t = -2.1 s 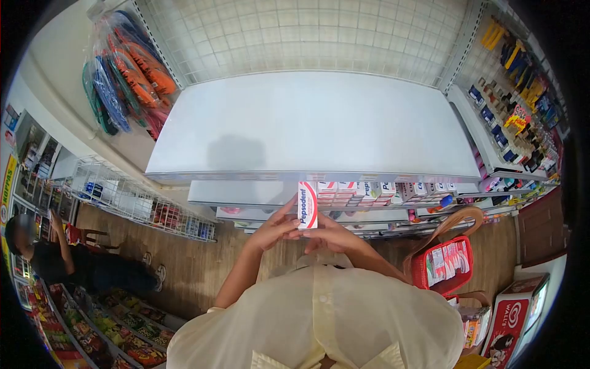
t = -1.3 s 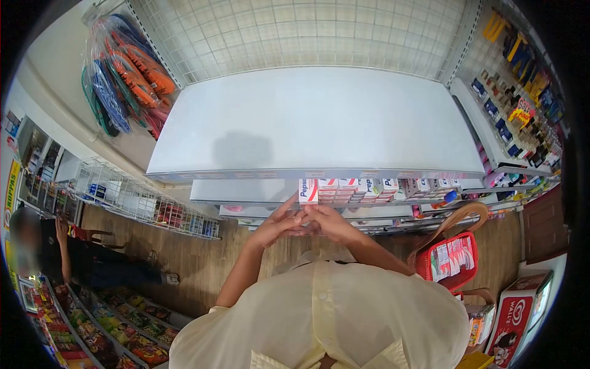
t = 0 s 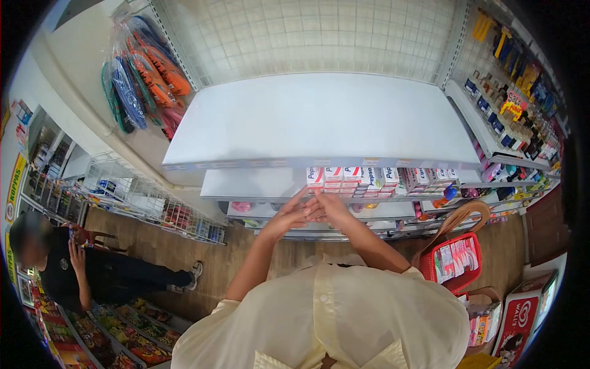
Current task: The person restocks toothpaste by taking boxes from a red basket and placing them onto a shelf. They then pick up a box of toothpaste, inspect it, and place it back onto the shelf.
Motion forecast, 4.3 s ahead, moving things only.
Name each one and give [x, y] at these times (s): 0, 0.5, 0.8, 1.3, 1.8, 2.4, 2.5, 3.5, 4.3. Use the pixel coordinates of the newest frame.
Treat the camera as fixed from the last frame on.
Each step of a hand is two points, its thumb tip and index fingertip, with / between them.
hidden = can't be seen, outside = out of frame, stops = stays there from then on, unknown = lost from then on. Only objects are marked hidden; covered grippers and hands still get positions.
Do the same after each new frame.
left hand: [307, 208]/[304, 187] [306, 237]/[303, 220] [293, 288]/[298, 282] [277, 318]/[278, 313] [291, 309]/[291, 305] [366, 305]/[360, 306] [384, 303]/[378, 305] [440, 269]/[432, 269] [467, 245]/[461, 244]
right hand: [317, 188]/[308, 203] [320, 214]/[312, 225] [332, 274]/[327, 278] [357, 317]/[354, 316] [389, 330]/[388, 328] [434, 327]/[433, 323] [446, 322]/[444, 317] [469, 300]/[467, 297] [476, 266]/[472, 269]

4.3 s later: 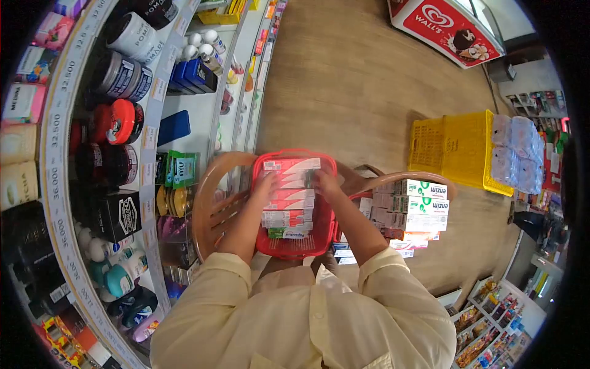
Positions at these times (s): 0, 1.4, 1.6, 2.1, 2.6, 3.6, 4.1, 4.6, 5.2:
red and white Pepsodent toothpaste box: [291, 165] [326, 271] [335, 291] [342, 330] [351, 344] outside outside outside outside
left hand: [274, 170]/[271, 169] [307, 245]/[296, 231] [310, 270]/[302, 257] [332, 322]/[309, 308] [350, 348]/[329, 334] outside outside outside outside
right hand: [315, 167]/[318, 162] [345, 285]/[334, 280] [354, 296]/[342, 304] [361, 342]/[340, 330] [366, 353]/[346, 337] outside outside outside outside

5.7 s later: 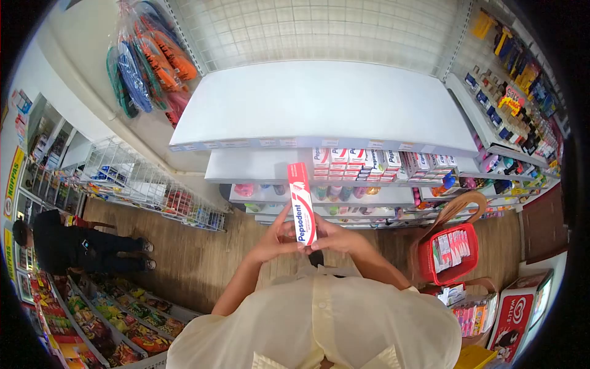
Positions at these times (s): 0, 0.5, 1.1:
red and white Pepsodent toothpaste box: [301, 204] [312, 178] [323, 170]
left hand: [302, 245]/[291, 200] [312, 210]/[301, 168] [320, 195]/[311, 155]
right hand: [312, 244]/[298, 211] [322, 208]/[307, 177] [331, 191]/[318, 166]

